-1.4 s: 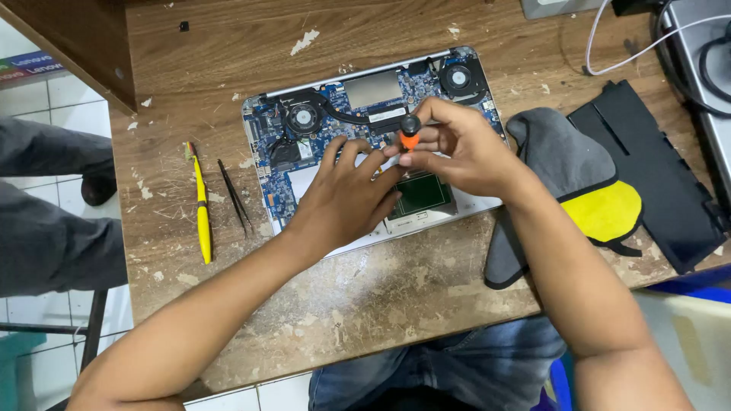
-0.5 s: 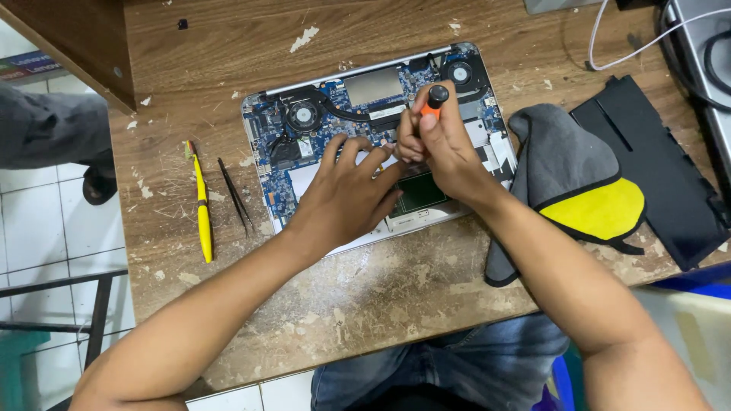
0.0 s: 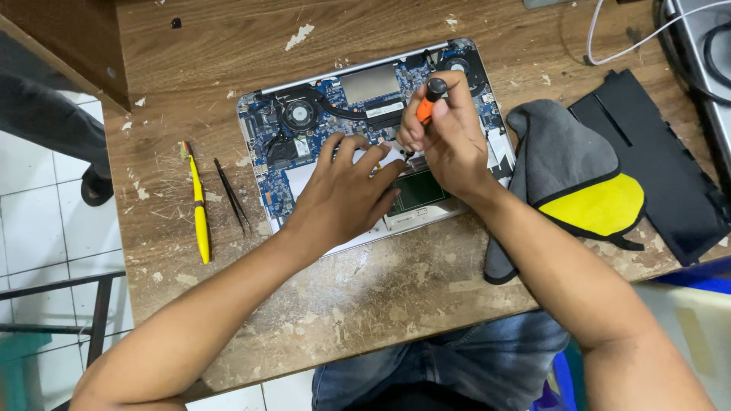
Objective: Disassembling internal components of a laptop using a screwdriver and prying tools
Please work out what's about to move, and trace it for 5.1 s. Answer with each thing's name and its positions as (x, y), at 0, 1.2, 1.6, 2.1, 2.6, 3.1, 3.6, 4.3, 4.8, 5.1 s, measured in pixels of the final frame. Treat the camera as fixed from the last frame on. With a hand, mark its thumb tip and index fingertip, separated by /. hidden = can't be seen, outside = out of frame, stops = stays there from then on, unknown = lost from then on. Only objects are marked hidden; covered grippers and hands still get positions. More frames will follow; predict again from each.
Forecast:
right hand: (436, 103)/(422, 102) (438, 111)/(413, 111) (437, 104)/(408, 119) (429, 112)/(417, 117) (431, 103)/(426, 103) (417, 113)/(415, 109) (431, 105)/(435, 103) (431, 105)/(440, 101) (442, 109)/(425, 104) (430, 107)/(436, 108)

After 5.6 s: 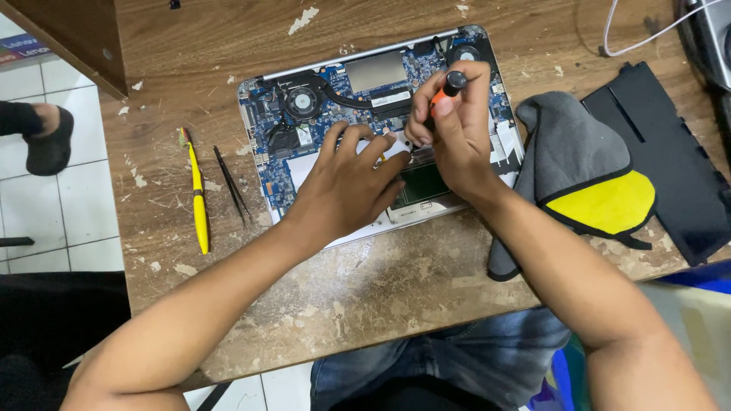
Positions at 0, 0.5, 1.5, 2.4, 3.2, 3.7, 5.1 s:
right hand: (442, 99)/(445, 91) (445, 108)/(425, 98) (445, 101)/(429, 101) (444, 102)/(440, 92) (436, 109)/(432, 93) (445, 98)/(417, 106) (437, 104)/(431, 101)

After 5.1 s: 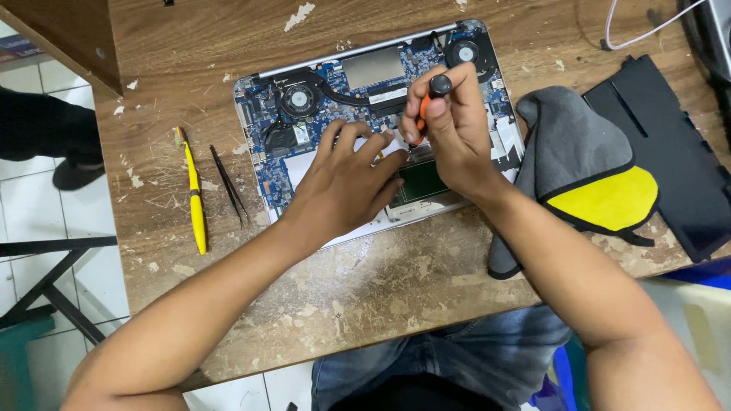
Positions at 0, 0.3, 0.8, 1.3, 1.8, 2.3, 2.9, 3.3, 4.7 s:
orange and black screwdriver: (426, 108) (423, 115) (422, 110) (420, 111) (433, 105) (428, 107) (417, 112) (428, 102) (413, 121)
right hand: (434, 100)/(428, 97) (434, 113)/(412, 107) (433, 103)/(404, 109) (434, 103)/(412, 105) (430, 103)/(439, 96) (435, 104)/(427, 94) (431, 103)/(397, 115) (428, 103)/(420, 99) (416, 121)/(405, 93)

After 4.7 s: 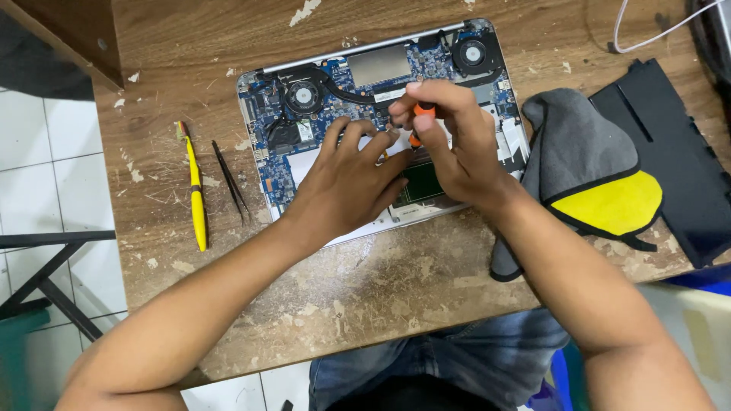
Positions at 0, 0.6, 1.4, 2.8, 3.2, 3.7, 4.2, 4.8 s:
right hand: (424, 119)/(414, 91) (415, 113)/(419, 86) (401, 128)/(396, 99) (408, 126)/(415, 79) (420, 127)/(404, 95) (405, 133)/(399, 78) (417, 132)/(394, 94) (418, 130)/(411, 82)

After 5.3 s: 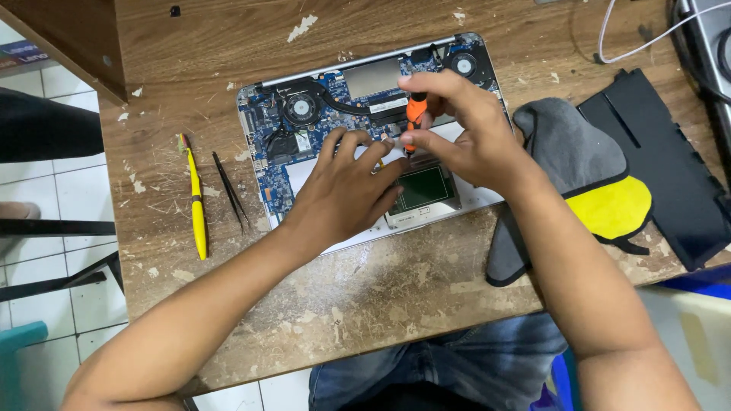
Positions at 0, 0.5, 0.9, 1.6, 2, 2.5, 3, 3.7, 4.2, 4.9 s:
orange and black screwdriver: (415, 115) (420, 119) (413, 134) (415, 127) (412, 123) (410, 132) (416, 117) (434, 100) (432, 99) (427, 103)
right hand: (403, 136)/(404, 83) (410, 148)/(412, 95) (407, 151)/(396, 118) (421, 140)/(403, 105) (408, 142)/(399, 100) (414, 146)/(398, 116) (408, 141)/(404, 80) (418, 122)/(429, 57) (416, 124)/(423, 59) (411, 127)/(422, 60)

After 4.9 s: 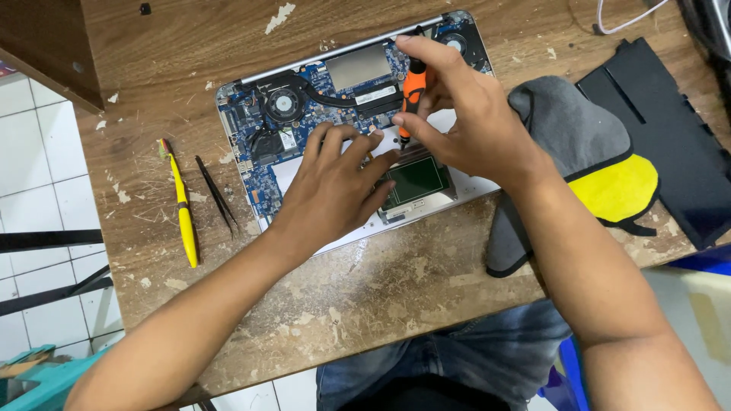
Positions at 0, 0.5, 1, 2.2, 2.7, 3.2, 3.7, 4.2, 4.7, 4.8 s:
orange and black screwdriver: (412, 91) (413, 94) (410, 96) (400, 104) (400, 105) (397, 111) (394, 114) (392, 115) (392, 119) (394, 121)
left hand: (392, 180)/(396, 155) (395, 182)/(391, 144) (389, 179)/(387, 158) (379, 188)/(376, 178) (374, 180)/(374, 176) (340, 180)/(331, 190) (332, 181)/(324, 194) stops
right hand: (398, 118)/(403, 45) (395, 121)/(411, 39) (390, 124)/(409, 38) (384, 133)/(400, 52) (384, 134)/(398, 51) (380, 138)/(395, 55) (378, 142)/(388, 63) (377, 142)/(386, 67) (371, 149)/(388, 61) (369, 147)/(386, 62)

